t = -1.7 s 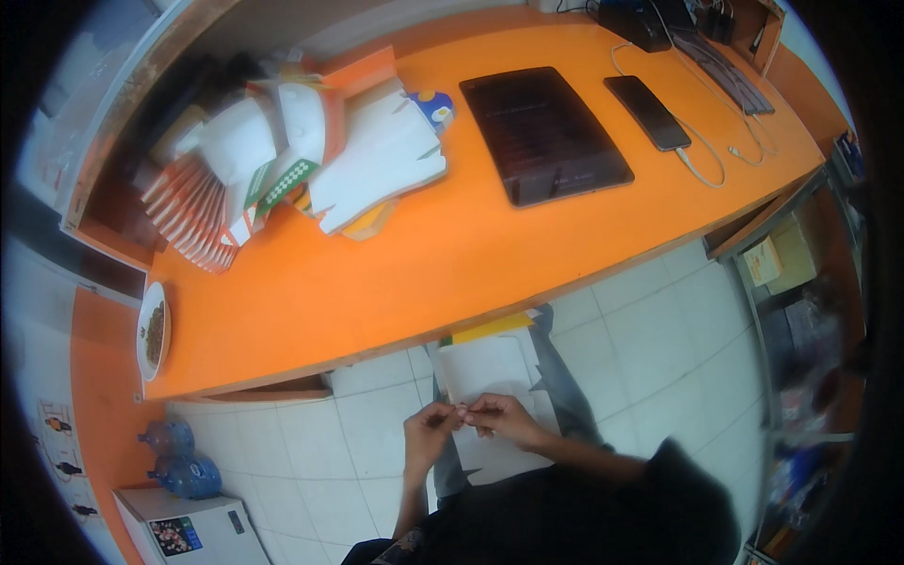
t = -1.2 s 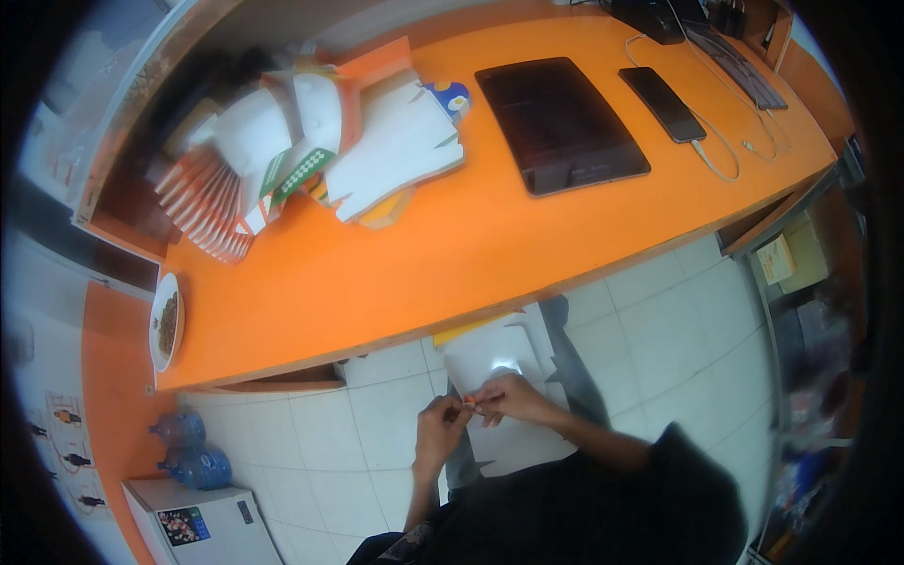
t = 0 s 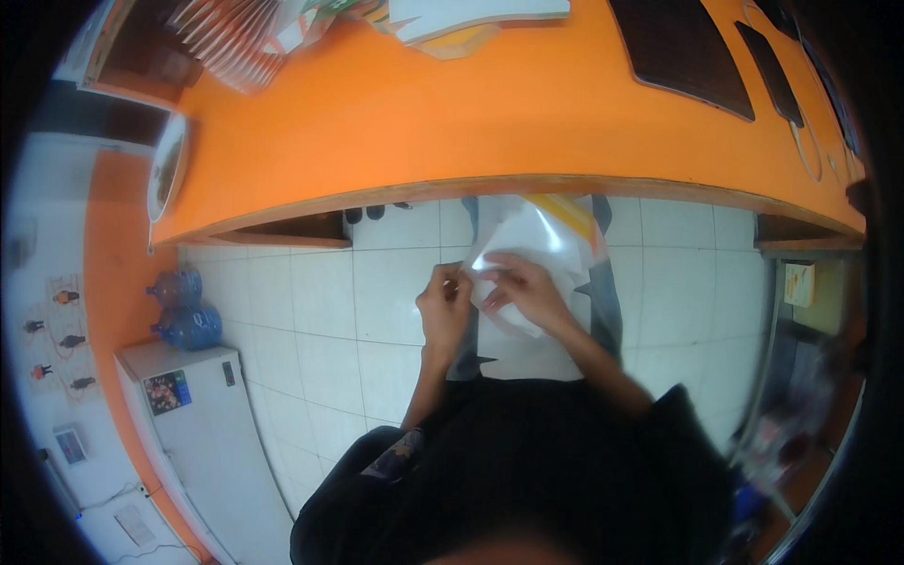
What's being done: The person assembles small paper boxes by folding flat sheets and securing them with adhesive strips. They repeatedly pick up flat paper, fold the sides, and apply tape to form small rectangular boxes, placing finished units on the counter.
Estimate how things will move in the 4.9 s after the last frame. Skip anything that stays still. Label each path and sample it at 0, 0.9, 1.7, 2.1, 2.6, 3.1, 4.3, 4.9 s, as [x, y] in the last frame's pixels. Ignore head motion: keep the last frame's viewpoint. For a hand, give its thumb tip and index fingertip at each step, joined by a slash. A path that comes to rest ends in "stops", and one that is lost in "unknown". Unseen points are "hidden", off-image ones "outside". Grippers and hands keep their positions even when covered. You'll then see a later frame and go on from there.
printed folding paper box: [535, 249] [526, 243] [504, 242] [504, 242] [510, 242] [494, 263] [480, 294] [486, 306]
left hand: [465, 273]/[458, 271] [530, 288]/[523, 290] [531, 293]/[527, 282] [530, 294]/[527, 280] [526, 300]/[533, 281] [543, 274]/[511, 247] [528, 295]/[518, 269] [511, 282]/[501, 261]
right hand: [499, 274]/[491, 264] [551, 286]/[543, 289] [540, 282]/[541, 286] [542, 293]/[538, 292] [538, 275]/[544, 251] [543, 302]/[539, 277] [527, 262]/[527, 257] [529, 270]/[528, 261]

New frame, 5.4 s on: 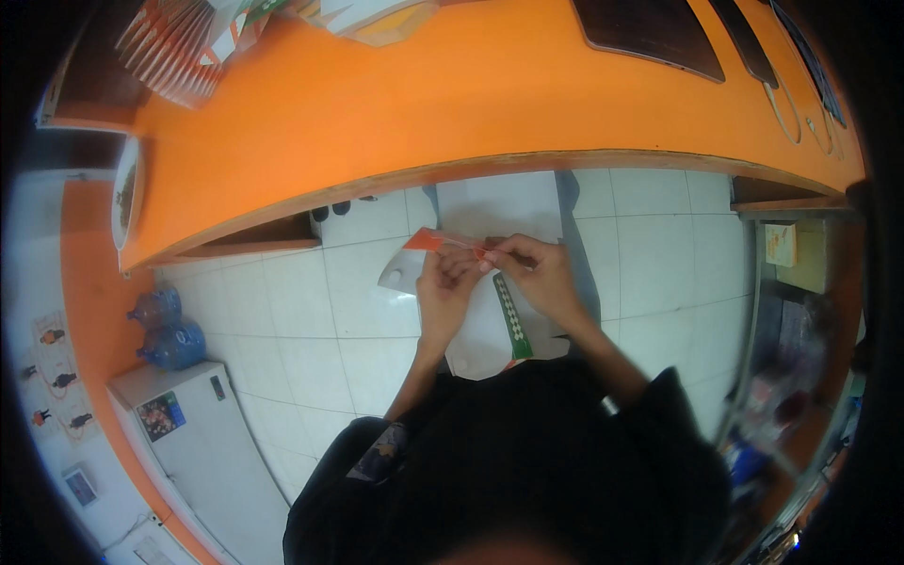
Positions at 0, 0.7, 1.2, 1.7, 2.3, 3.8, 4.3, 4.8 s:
printed folding paper box: [466, 301] [460, 300] [453, 291] [442, 290] [427, 282] [453, 271] [470, 247] [455, 250]
left hand: [481, 264]/[469, 246] [446, 260]/[450, 249] [463, 269]/[446, 244] [463, 277]/[456, 263] [466, 279]/[455, 260] [429, 282]/[403, 263] [474, 305]/[455, 277] [459, 323]/[441, 269]
right hand: [495, 253]/[492, 251] [482, 280]/[491, 261] [473, 261]/[472, 247] [474, 266]/[476, 258] [477, 272]/[475, 263] [510, 275]/[502, 239] [505, 275]/[505, 250] [501, 309]/[488, 260]

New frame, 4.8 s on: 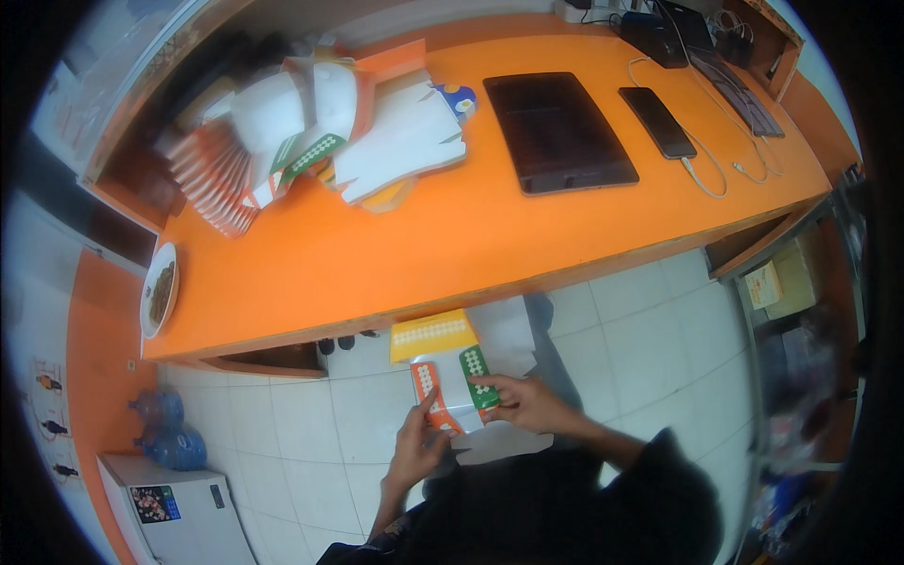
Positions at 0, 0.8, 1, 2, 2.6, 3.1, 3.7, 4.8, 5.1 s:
printed folding paper box: [446, 373] [444, 376] [444, 376] [297, 120] [286, 126] stops
printed folding paper box: [508, 364] [508, 364] [508, 364] [508, 364] [508, 364] [498, 383] [500, 395] [495, 387] [493, 390]
left hand: [453, 431]/[434, 388] [434, 431]/[425, 403] [431, 437]/[425, 415] [382, 438]/[367, 424] [420, 373]/[417, 363] [439, 319]/[435, 312] [435, 335]/[432, 324] stops
right hand: [487, 415]/[472, 376] [477, 416]/[466, 390] [476, 421]/[465, 400] [360, 136]/[338, 99] [438, 171]/[424, 143] [458, 345]/[454, 331] [439, 321]/[448, 300] [445, 314]/[445, 299] [450, 314]/[452, 299]

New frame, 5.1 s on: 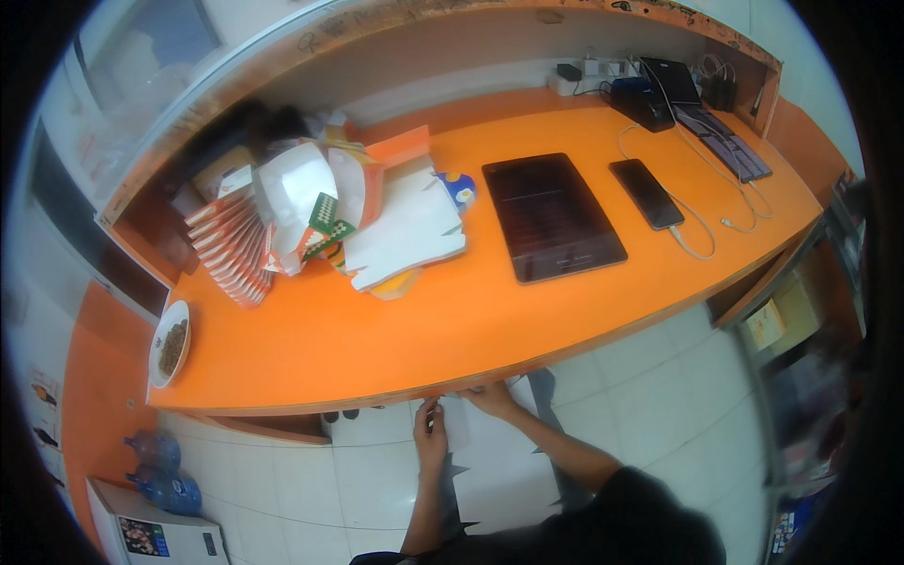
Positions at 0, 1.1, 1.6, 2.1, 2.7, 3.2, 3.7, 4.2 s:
left hand: [439, 408]/[438, 396] [453, 427]/[452, 427] [457, 421]/[454, 417] [464, 429]/[461, 427] [468, 438]/[460, 419] [458, 410]/[450, 395] [471, 417]/[455, 404] [467, 443]/[460, 435]
right hand: [454, 389]/[455, 375] [470, 427]/[472, 412] [467, 428]/[470, 416] [474, 430]/[475, 422] [477, 437]/[472, 428] [461, 428]/[461, 407] [466, 439]/[471, 418] [470, 424]/[475, 409]

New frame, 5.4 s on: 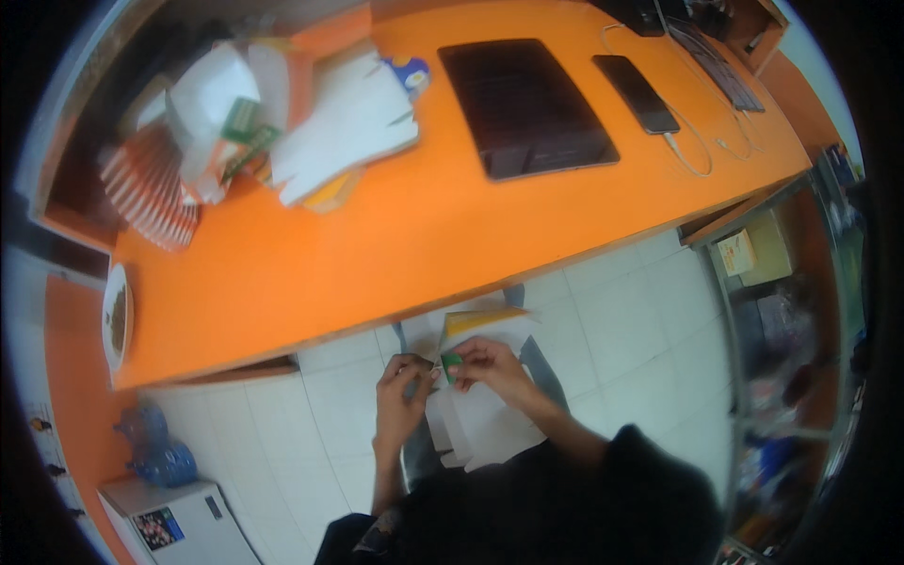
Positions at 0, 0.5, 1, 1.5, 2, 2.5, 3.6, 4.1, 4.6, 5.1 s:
printed folding paper box: [483, 395] [484, 387] [487, 386] [469, 361] [469, 352] [452, 346] [512, 336] [481, 341] stops
left hand: [436, 372]/[432, 367] [435, 372]/[431, 367] [448, 378]/[444, 375] [434, 362]/[422, 346] [415, 352]/[410, 343] [422, 374]/[413, 375] [452, 364]/[450, 355] [442, 365]/[432, 350] [446, 367]/[436, 351] [444, 369]/[437, 355]
right hand: [453, 370]/[453, 359] [446, 375]/[441, 356] [452, 369]/[453, 363] [437, 320]/[437, 314] [425, 408]/[424, 376] [444, 380]/[446, 376] [461, 367]/[458, 358] [450, 368]/[446, 357] [455, 366]/[449, 357] [458, 370]/[452, 365]

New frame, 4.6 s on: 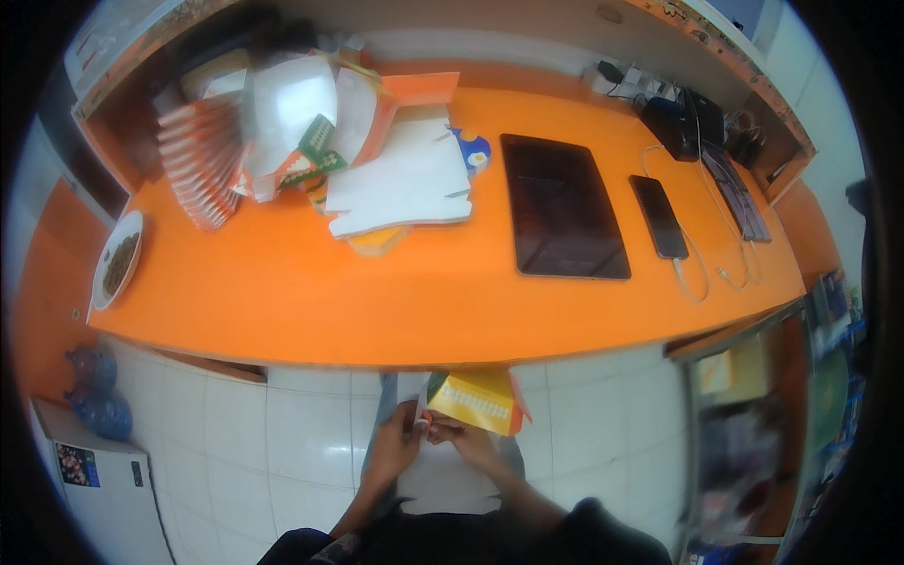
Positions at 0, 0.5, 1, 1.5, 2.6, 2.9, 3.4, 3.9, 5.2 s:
printed folding paper box: [462, 410] [461, 408] [470, 410] [467, 409] [456, 400] [448, 410] [439, 404] [444, 424] [396, 417]
left hand: [422, 423]/[417, 405] [420, 424]/[417, 410] [423, 426]/[421, 419] [419, 430]/[421, 419] [423, 431]/[413, 418] [406, 432]/[399, 428] [389, 424]/[381, 419] [408, 432]/[400, 420] [441, 456]/[433, 442]
right hand: [431, 424]/[426, 414] [433, 428]/[427, 422] [431, 430]/[428, 425] [429, 427]/[427, 426] [422, 423]/[419, 423] [419, 424]/[414, 421] [465, 429]/[493, 397] [462, 447]/[465, 423] [441, 426]/[436, 430]

